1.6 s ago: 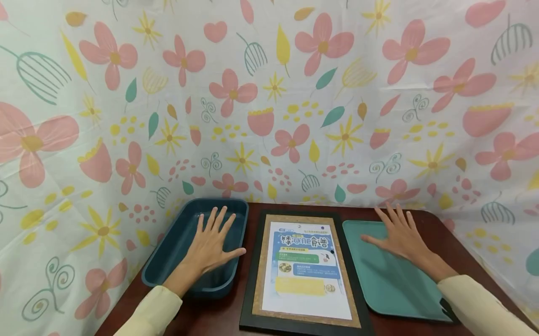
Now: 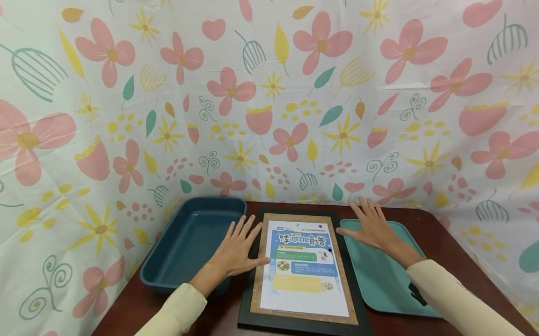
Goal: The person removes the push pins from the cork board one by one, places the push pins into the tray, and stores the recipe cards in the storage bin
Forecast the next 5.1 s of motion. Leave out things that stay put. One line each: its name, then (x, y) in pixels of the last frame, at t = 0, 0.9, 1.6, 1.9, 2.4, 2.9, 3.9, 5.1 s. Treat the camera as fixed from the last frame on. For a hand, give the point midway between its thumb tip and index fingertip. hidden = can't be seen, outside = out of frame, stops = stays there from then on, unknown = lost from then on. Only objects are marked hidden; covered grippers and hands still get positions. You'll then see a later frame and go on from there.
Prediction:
right hand: (354, 216) (347, 217) (340, 217) (339, 219) (335, 224) (331, 226) (325, 228) (317, 227)

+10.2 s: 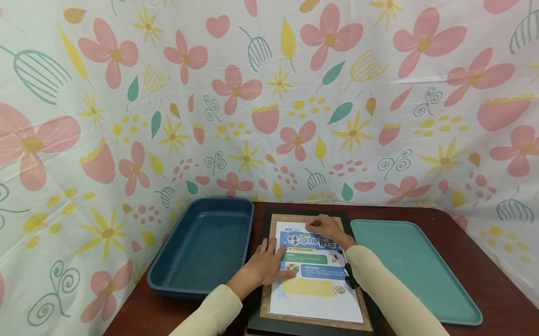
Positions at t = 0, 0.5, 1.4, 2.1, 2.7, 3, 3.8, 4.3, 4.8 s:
white push pin: (307, 225) (307, 226) (312, 223) (324, 218) (339, 216) (346, 217) (352, 223) stops
right hand: (315, 228) (315, 228) (321, 224) (334, 219) (347, 218) (356, 218) (365, 224) stops

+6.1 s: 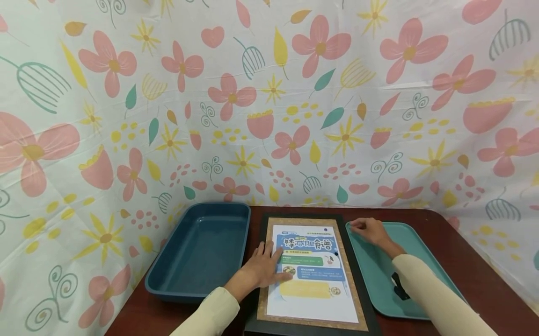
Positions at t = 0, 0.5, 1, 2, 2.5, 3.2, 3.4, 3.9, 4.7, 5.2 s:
right hand: (360, 227) (354, 226) (348, 227) (338, 228) stops

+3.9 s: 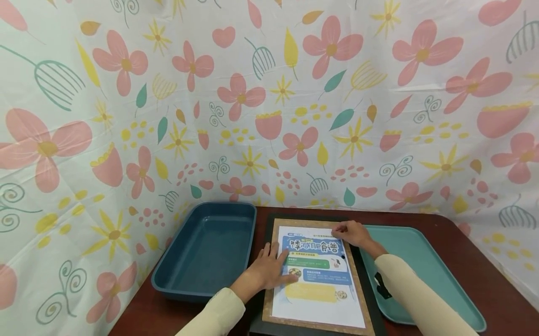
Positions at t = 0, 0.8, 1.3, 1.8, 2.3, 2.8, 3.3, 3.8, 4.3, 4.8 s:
dark blue push pin: (333, 232) (333, 232) (334, 231) (340, 231) (348, 231) (353, 232) (358, 233) stops
right hand: (342, 233) (342, 234) (343, 232) (350, 231) (358, 232) (364, 232) (368, 235) stops

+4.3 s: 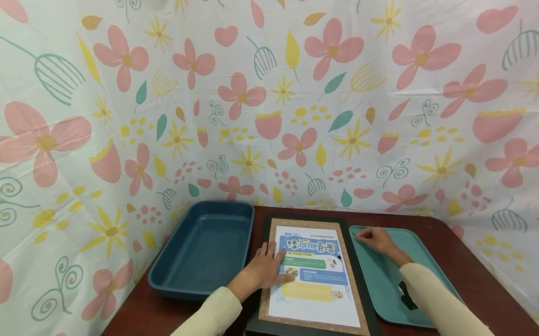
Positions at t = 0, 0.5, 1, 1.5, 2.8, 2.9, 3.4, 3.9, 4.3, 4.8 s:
right hand: (367, 238) (367, 238) (367, 239) (364, 242) (349, 251) (349, 251) (347, 253) (347, 257) stops

